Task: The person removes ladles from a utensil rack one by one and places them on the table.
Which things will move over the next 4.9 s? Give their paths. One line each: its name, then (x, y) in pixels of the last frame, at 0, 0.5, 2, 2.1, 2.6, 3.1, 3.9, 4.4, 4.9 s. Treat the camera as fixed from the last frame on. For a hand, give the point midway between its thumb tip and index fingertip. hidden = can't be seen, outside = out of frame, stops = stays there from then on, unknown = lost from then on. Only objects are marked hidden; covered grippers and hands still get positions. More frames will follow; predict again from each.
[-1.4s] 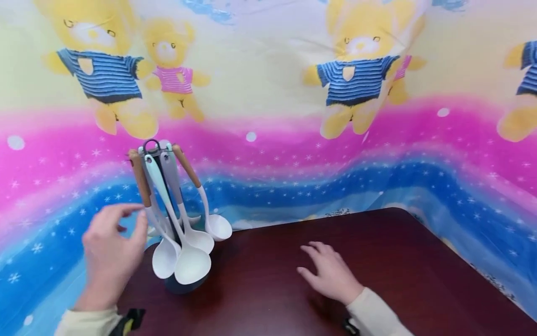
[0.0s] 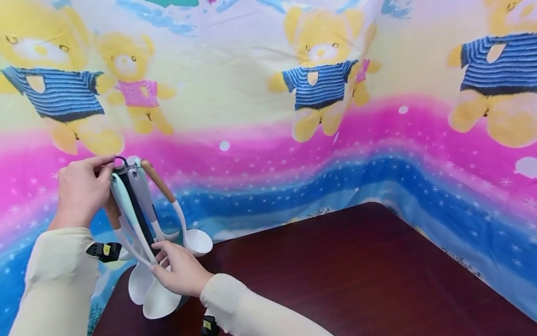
white ladle with mint handle: (148, 252) (147, 259) (156, 253) (157, 253) (159, 253) (159, 255) (191, 259) (217, 284) (209, 302)
right hand: (149, 260) (147, 267) (157, 260) (159, 260) (162, 260) (160, 263) (192, 265) (217, 286) (212, 305)

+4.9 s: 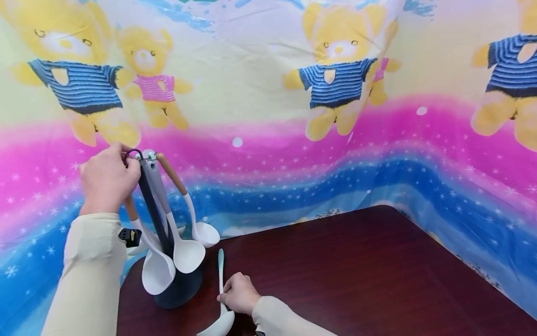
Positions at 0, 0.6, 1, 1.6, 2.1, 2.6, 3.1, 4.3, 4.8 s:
white ladle with gray handle: (172, 223) (172, 223) (172, 223) (172, 223) (172, 223) (169, 221) (170, 227) (188, 230) (211, 239)
right hand: (221, 300) (220, 303) (223, 303) (212, 280) (180, 238) (170, 230) (169, 237) (185, 237) (210, 241)

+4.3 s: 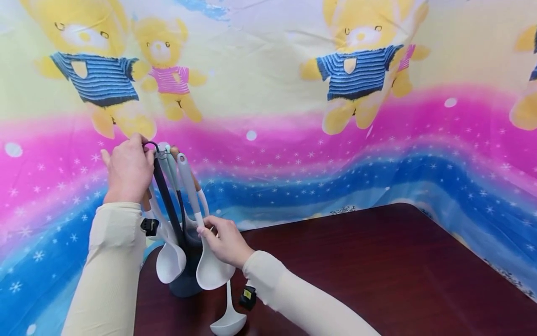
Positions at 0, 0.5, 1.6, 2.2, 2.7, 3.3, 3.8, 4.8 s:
white ladle with gray handle: (201, 226) (224, 234) (255, 282) (249, 287) (249, 289) (247, 289) (247, 289) (252, 298)
left hand: (151, 145) (150, 146) (148, 159) (147, 146) (152, 142) (153, 146) stops
right hand: (199, 231) (223, 235) (254, 279) (251, 288) (253, 288) (249, 289) (248, 283) (234, 256)

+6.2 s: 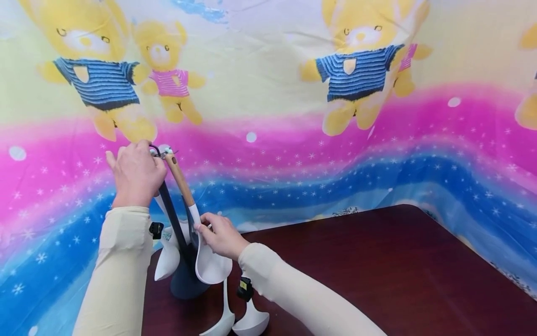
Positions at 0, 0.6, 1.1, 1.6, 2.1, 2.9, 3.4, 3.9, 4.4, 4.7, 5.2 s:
white ladle with wooden handle: (196, 218) (199, 219) (208, 218) (234, 222) (254, 235) (273, 272) (273, 276) (274, 279) (279, 309) stops
right hand: (197, 228) (197, 227) (207, 225) (232, 225) (253, 235) (272, 267) (273, 273) (275, 276) (270, 264) (260, 251) (214, 237)

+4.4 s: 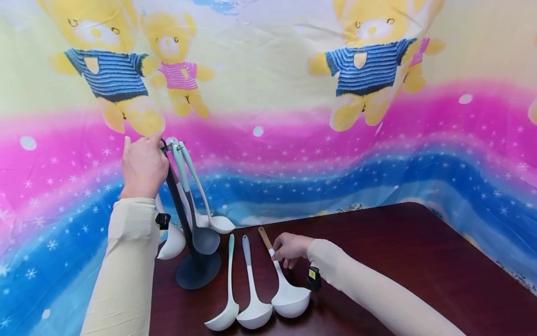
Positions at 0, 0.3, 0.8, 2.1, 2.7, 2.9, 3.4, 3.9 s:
dark gray ladle with light blue handle: (190, 203) (190, 203) (190, 203) (197, 210) (200, 213) (202, 212) (207, 211) (212, 209)
right hand: (275, 258) (265, 245) (220, 230) (195, 219) (199, 219) (201, 219) (205, 217) (212, 214)

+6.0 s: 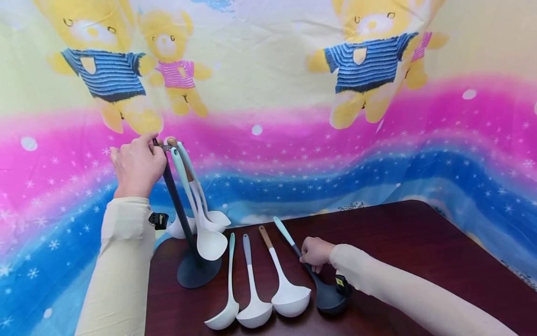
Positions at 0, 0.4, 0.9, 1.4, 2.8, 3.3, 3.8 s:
left hand: (157, 137) (160, 139) (159, 146) (160, 145) (159, 148) (160, 151) (159, 153)
right hand: (307, 264) (307, 258) (307, 261) (294, 253) (195, 216) (197, 223) (201, 222)

